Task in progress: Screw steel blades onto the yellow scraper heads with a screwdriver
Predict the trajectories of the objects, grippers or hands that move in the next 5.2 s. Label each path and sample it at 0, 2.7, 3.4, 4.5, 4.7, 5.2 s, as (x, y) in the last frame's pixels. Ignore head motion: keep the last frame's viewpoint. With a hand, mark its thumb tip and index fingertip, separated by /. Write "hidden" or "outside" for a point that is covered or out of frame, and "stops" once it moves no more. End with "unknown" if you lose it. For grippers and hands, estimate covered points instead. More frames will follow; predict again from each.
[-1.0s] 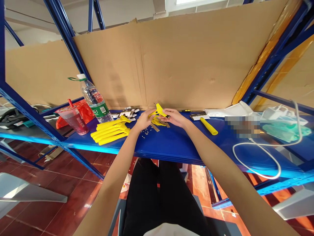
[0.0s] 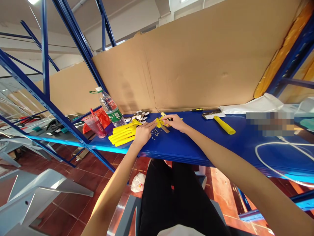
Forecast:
yellow and black screwdriver: (167, 117) (187, 112) (188, 113) (194, 100) (176, 83) (150, 101)
yellow scraper: (221, 123) (169, 108) (160, 107) (153, 111) (156, 126) (150, 133)
black and white card sleeve: (213, 114) (175, 113) (174, 117) (178, 99) (160, 83) hidden
left hand: (149, 130)/(159, 124) (174, 118)/(173, 115) (161, 103)/(165, 106) (152, 104)/(153, 109) (156, 117)/(155, 119) (150, 124)/(150, 127)
right hand: (161, 121)/(161, 121) (173, 118)/(185, 118) (174, 116)/(186, 120) (178, 100)/(189, 105) (160, 86)/(171, 91) (146, 104)/(157, 106)

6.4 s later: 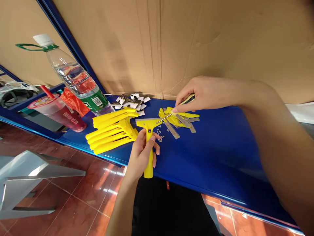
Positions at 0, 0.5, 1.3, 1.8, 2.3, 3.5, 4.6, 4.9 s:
yellow and black screwdriver: (178, 108) (175, 108) (174, 108) (177, 107) (173, 106) (172, 103) (178, 109) (175, 103)
steel blade: (149, 119) (149, 120) (154, 121) (153, 121) (153, 121) (153, 121) (153, 121) (156, 122)
right hand: (175, 114)/(180, 113) (170, 110)/(176, 110) (172, 109)/(171, 103) (169, 107)/(168, 97) (170, 106)/(166, 94) (169, 105)/(169, 87) (175, 107)/(177, 106) (171, 99)/(176, 103)

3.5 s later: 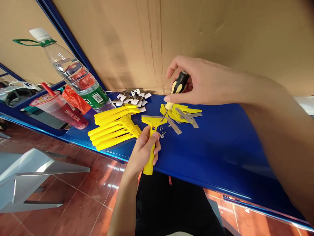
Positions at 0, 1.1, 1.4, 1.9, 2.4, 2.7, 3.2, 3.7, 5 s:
yellow and black screwdriver: (173, 97) (180, 103) (176, 97) (170, 105) stops
steel blade: (154, 116) (154, 116) (157, 117) (160, 118) (161, 118) stops
left hand: (161, 132)/(154, 136) (162, 130)/(150, 130) (164, 132)/(154, 133) (165, 133)/(157, 134) (166, 134)/(156, 136) (166, 133)/(156, 136) stops
right hand: (170, 99)/(170, 81) (176, 101)/(178, 100) (173, 92)/(178, 97) (164, 105)/(171, 104) (162, 103)/(163, 96) (161, 103)/(160, 96) (166, 103)/(156, 94) (164, 101)/(157, 93) (166, 99)/(162, 87)

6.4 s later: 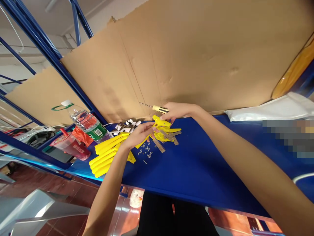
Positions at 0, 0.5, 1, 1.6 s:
yellow scraper: (153, 129) (152, 125) (152, 127) (135, 129)
steel blade: (154, 126) (161, 118) (164, 120) hidden
left hand: (160, 129)/(160, 127) (155, 126)/(157, 123) (153, 128)/(157, 124) (142, 130)/(140, 127)
right hand: (157, 124)/(163, 118) (162, 124)/(164, 115) (164, 126)/(164, 120) (159, 124)/(163, 118)

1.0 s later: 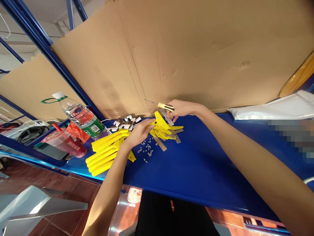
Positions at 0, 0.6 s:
yellow scraper: (153, 124) (136, 126)
left hand: (155, 125)/(158, 121) (142, 127)/(140, 124)

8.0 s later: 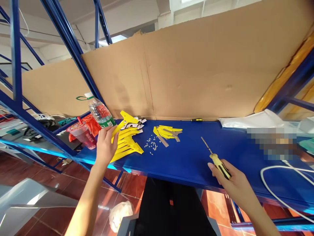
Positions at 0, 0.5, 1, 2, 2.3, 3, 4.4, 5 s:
yellow and black screwdriver: (217, 163) (218, 156) (205, 119) (207, 121) (207, 121) (198, 124) (192, 128) (191, 129)
yellow scraper: (122, 125) (155, 113) (186, 116) (196, 116) (195, 114) (191, 125) (191, 142) (190, 142)
left hand: (118, 133)/(119, 127) (159, 127)/(153, 114) (189, 111)/(188, 115) unknown
right hand: (208, 163)/(215, 173) (207, 155)/(210, 164) (196, 116)/(195, 122) (191, 124)/(202, 127) (192, 123)/(202, 127) (185, 127)/(193, 129) (180, 134)/(189, 135) (180, 134)/(185, 135)

